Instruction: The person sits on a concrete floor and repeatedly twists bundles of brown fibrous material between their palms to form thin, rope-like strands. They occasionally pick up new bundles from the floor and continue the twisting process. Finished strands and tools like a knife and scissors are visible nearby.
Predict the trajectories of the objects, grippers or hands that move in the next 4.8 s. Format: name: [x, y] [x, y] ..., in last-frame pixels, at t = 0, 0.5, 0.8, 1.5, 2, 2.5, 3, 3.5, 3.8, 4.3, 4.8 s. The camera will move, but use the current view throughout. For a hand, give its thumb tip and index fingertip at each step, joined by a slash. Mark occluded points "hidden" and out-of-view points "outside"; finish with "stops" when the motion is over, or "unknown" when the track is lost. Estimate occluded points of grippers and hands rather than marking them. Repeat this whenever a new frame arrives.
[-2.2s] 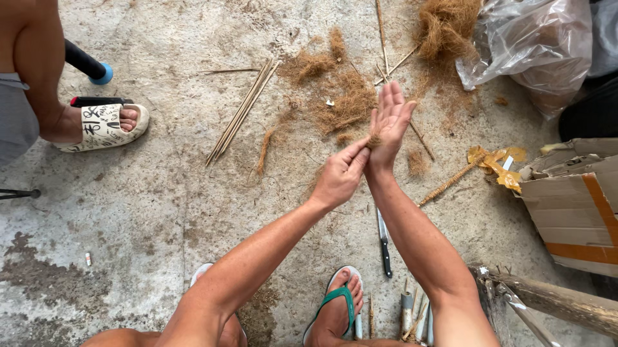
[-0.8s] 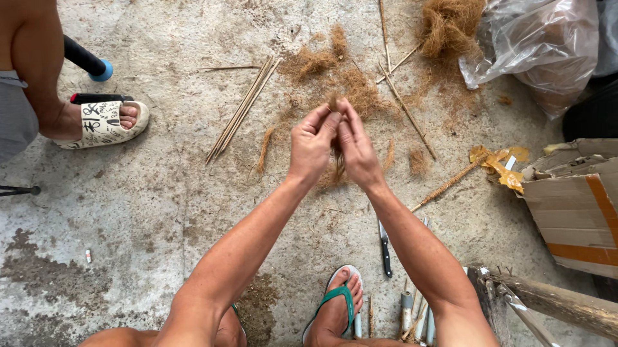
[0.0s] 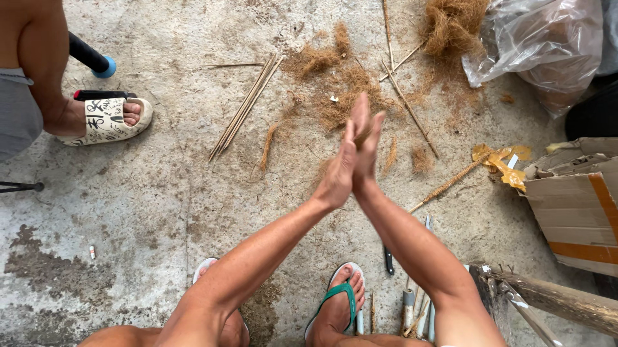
short brown coir fiber strand: [361, 139] [362, 116] [345, 110] [370, 130] [349, 116] [365, 133] [351, 133] [358, 130] [370, 134] [328, 114] [371, 142]
left hand: [345, 148]/[342, 120] [355, 135]/[358, 125] [337, 123]/[339, 116] [363, 151]/[363, 136] [335, 137]/[337, 119] [361, 150]/[361, 122] [352, 138]/[357, 130] [348, 144]/[351, 117] [364, 154]/[370, 143] [304, 100]/[303, 79] [372, 157]/[376, 140]
right hand: [383, 116]/[368, 91] [391, 111]/[369, 96] [341, 131]/[334, 113] [395, 111]/[380, 98] [358, 112]/[350, 100] [409, 101]/[393, 80] [365, 122]/[351, 110] [384, 120]/[371, 95] [423, 105]/[404, 81] [327, 147]/[320, 128] [413, 115]/[397, 96]

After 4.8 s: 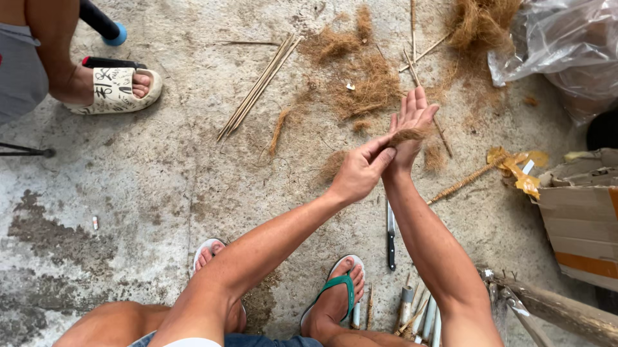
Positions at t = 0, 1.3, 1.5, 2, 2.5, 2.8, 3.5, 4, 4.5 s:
short brown coir fiber strand: [402, 138] [353, 125] [302, 104] [270, 117] stops
loose brown coir fiber bundle: [334, 165] [334, 165] [334, 165] [339, 157] [352, 126] [357, 125] [356, 110] [351, 111] [344, 120]
left hand: [390, 150]/[395, 132] [350, 151]/[352, 149] [300, 130]/[301, 133] [287, 152]/[272, 129] [344, 142]/[341, 128] [342, 139]/[342, 136] [334, 128]/[331, 123] [323, 117]/[322, 113] [319, 109]/[316, 102]
right hand: [438, 109]/[421, 87] [380, 127]/[368, 121] [364, 136]/[357, 134] [343, 173]/[340, 159] [358, 146]/[356, 142] [361, 134]/[357, 130] [352, 144]/[362, 120] [365, 146]/[364, 144] [361, 167]/[358, 162]

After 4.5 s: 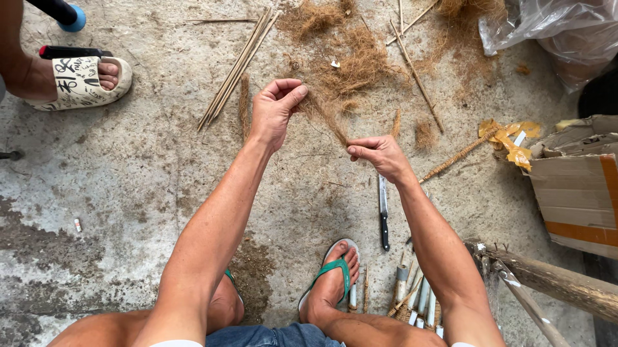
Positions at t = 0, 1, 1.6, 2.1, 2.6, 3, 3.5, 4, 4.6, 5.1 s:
loose brown coir fiber bundle: [327, 116] [330, 106] [327, 114] [342, 112] [336, 125] [339, 115] [329, 114] [347, 110] [335, 130] [327, 123]
left hand: [303, 90]/[300, 83] [331, 111]/[325, 87] [319, 99]/[322, 87] [330, 106]/[329, 88] [325, 103]/[324, 85] [329, 105]/[329, 87] [313, 93]/[312, 77] [338, 132]/[340, 97] [328, 104]/[339, 102] [278, 71]/[292, 70]
right hand: [352, 150]/[348, 144] [335, 131]/[342, 103] [336, 135]/[344, 104] [341, 127]/[338, 115] [336, 143]/[335, 138] [332, 125]/[339, 97] [333, 129]/[328, 118] [350, 115]/[341, 117] [327, 135]/[328, 123] [335, 140]/[337, 123]

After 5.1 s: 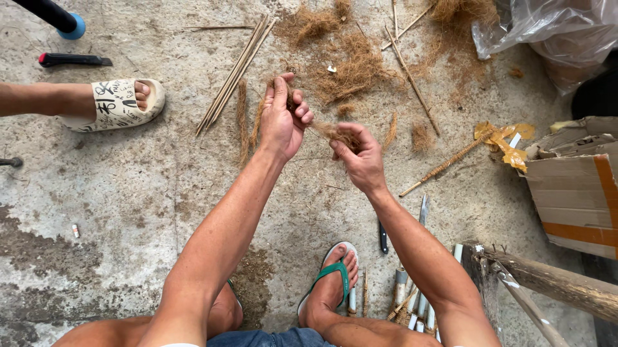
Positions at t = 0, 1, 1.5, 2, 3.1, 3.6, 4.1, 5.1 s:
loose brown coir fiber bundle: [323, 128] [315, 133] [329, 113] [344, 92] [362, 112] [329, 91] [325, 116] [337, 101]
left hand: [277, 79]/[290, 78] [307, 87]/[305, 57] [377, 145]/[375, 106] [345, 101]/[354, 87] [362, 125]/[375, 112] [326, 94]/[334, 84] [306, 90]/[316, 78] [327, 114]/[320, 89]
right hand: [333, 145]/[335, 129] [324, 143]/[318, 117] [428, 87]/[414, 49] [356, 108]/[349, 88] [407, 87]/[393, 55] [336, 115]/[333, 103] [323, 133]/[313, 126] [362, 129]/[338, 111]

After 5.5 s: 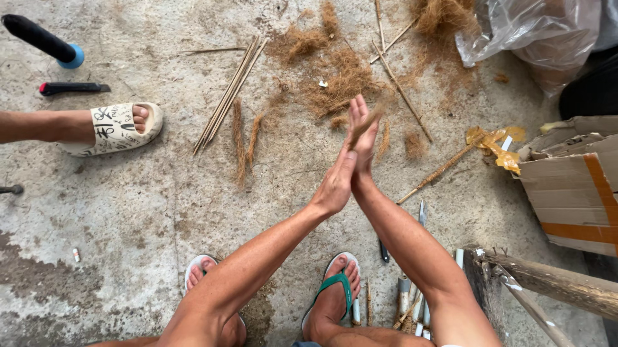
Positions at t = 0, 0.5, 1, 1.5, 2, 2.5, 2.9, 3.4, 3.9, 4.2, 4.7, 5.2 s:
loose brown coir fiber bundle: [359, 132] [329, 113] [323, 132] [352, 143] [340, 129] [322, 131] [332, 160] [353, 135] [333, 123] [318, 161] [353, 132] [337, 120]
left hand: [349, 156]/[346, 134] [331, 135]/[335, 127] [301, 113]/[295, 98] [332, 139]/[353, 121] [337, 149]/[344, 152] [295, 121]/[300, 105] [315, 137]/[322, 126] [344, 152]/[349, 147] [299, 129]/[298, 121] [303, 128]/[309, 119] [345, 152]/[348, 145] [318, 145]/[323, 137]
right hand: [380, 113]/[363, 96] [340, 132]/[332, 121] [334, 132]/[323, 133] [367, 136]/[352, 118] [364, 119]/[345, 116] [321, 147]/[314, 135] [336, 136]/[331, 119] [373, 119]/[347, 115] [327, 137]/[316, 131] [336, 139]/[320, 122] [373, 118]/[348, 114] [339, 128]/[335, 116]

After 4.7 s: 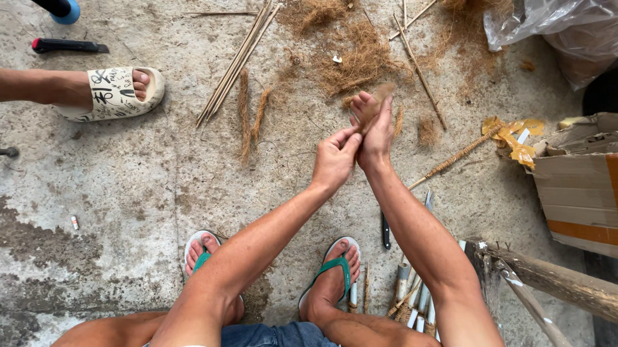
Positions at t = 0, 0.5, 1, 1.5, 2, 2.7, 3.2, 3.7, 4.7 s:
loose brown coir fiber bundle: [369, 114] [354, 99] [361, 139] [380, 109] [341, 97] [314, 159] [391, 121] [339, 116] [350, 102]
left hand: [359, 135]/[362, 127] [330, 125]/[336, 116] [346, 112]/[341, 82] [368, 127]/[373, 117] [322, 102]/[325, 83] [357, 123]/[350, 79] [379, 132]/[386, 118] [326, 97]/[325, 76] [362, 117]/[365, 108]
right hand: [392, 100]/[364, 93] [356, 109]/[353, 94] [384, 111]/[355, 82] [414, 82]/[383, 67] [347, 103]/[344, 91] [391, 105]/[372, 75] [437, 81]/[413, 53] [352, 109]/[339, 96] [365, 102]/[358, 87]

